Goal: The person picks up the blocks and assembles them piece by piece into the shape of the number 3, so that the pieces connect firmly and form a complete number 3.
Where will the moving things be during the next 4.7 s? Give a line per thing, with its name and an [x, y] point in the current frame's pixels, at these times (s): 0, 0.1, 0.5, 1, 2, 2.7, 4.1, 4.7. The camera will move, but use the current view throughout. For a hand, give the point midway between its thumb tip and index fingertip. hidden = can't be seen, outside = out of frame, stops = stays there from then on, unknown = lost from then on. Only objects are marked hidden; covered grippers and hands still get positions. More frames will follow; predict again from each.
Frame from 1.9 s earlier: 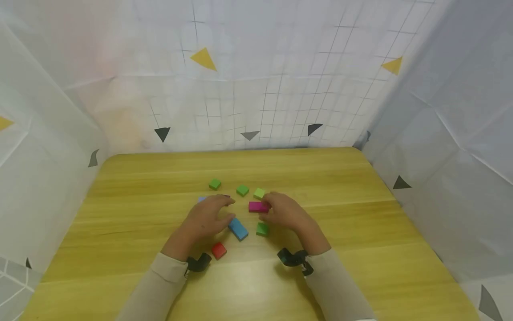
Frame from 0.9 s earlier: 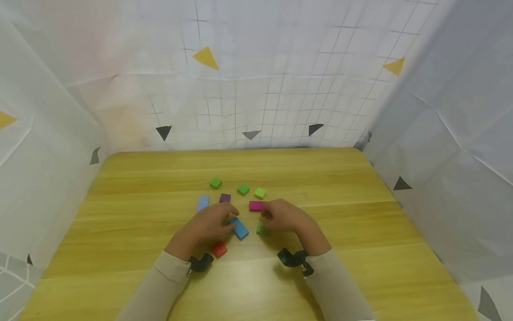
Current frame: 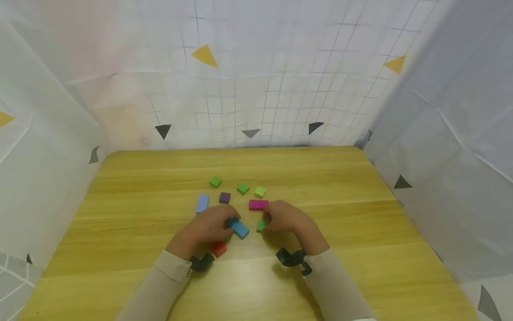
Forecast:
blue rectangular block: [239, 228] [239, 228] [238, 227] [237, 223] [236, 220] [235, 217] [232, 214] [231, 215]
green square block: [261, 226] [261, 226] [261, 222] [260, 219] [255, 217] [250, 215] [246, 213] [246, 214]
left hand: [242, 225] [242, 225] [240, 225] [238, 224] [237, 221] [237, 218] [232, 213] [232, 215]
right hand: [271, 228] [271, 228] [270, 225] [268, 222] [264, 220] [260, 218] [254, 217] [254, 217]

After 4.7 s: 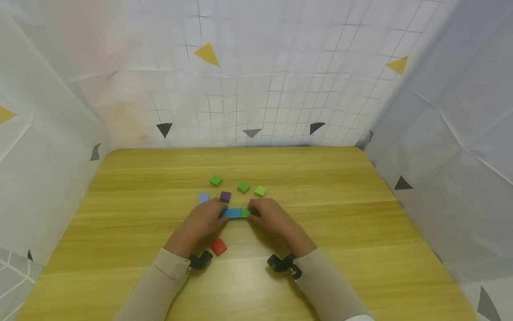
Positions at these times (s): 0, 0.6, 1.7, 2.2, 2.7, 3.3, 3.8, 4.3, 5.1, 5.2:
lime square block: [261, 191] [261, 191] [261, 191] [260, 191] [259, 191] [256, 191] [248, 191] [244, 193] stops
right hand: [254, 216] [253, 215] [267, 196] [269, 193] [268, 192] [264, 192] [258, 192] [253, 194] [255, 198] [255, 198]

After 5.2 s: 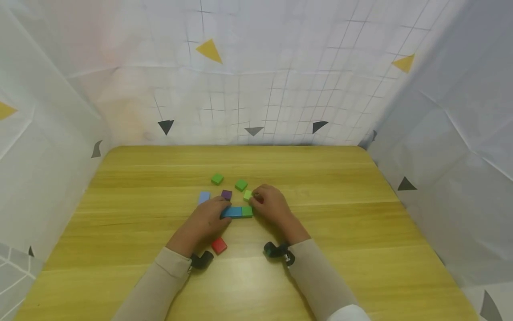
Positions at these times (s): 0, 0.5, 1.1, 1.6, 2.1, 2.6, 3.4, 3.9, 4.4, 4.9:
right hand: [257, 197] [260, 199] [261, 200] [261, 201] [260, 202] [260, 202] [261, 203] [261, 203] [257, 210] [240, 232]

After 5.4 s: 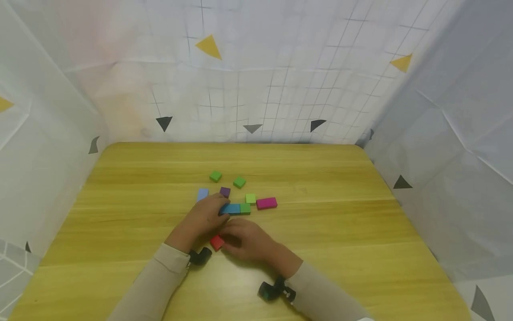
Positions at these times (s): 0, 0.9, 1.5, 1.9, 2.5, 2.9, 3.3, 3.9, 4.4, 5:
red square block: [217, 243] [217, 244] [220, 246] [225, 243] [231, 240] [235, 237] [241, 233] [245, 227] [249, 223] [252, 221]
right hand: [225, 240] [225, 245] [229, 247] [233, 245] [240, 242] [243, 238] [249, 235] [253, 229] [256, 226] [259, 224]

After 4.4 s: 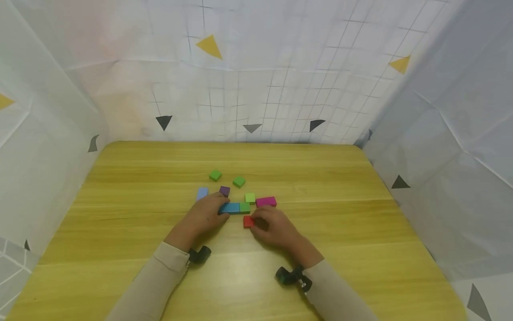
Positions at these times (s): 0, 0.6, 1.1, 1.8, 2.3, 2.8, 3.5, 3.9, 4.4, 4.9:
right hand: [256, 225] [258, 223] [258, 221] [258, 220] [258, 220] [258, 220] [258, 220] [258, 219] [258, 219] [259, 211]

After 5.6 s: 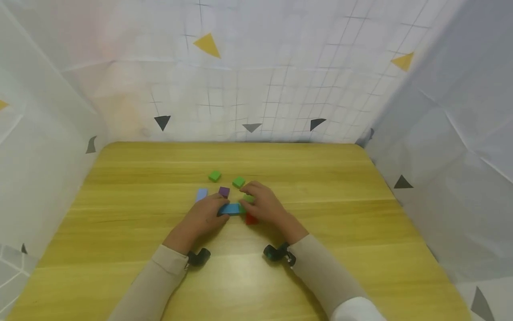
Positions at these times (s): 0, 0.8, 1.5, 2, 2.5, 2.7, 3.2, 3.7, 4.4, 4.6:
purple square block: [224, 192] [224, 192] [224, 192] [225, 193] [229, 191] [234, 188] [245, 184] [256, 184] [262, 188] [263, 190]
right hand: [245, 196] [231, 192] [227, 194] [227, 194] [233, 196] [238, 192] [249, 186] [262, 186] [268, 190] [268, 189]

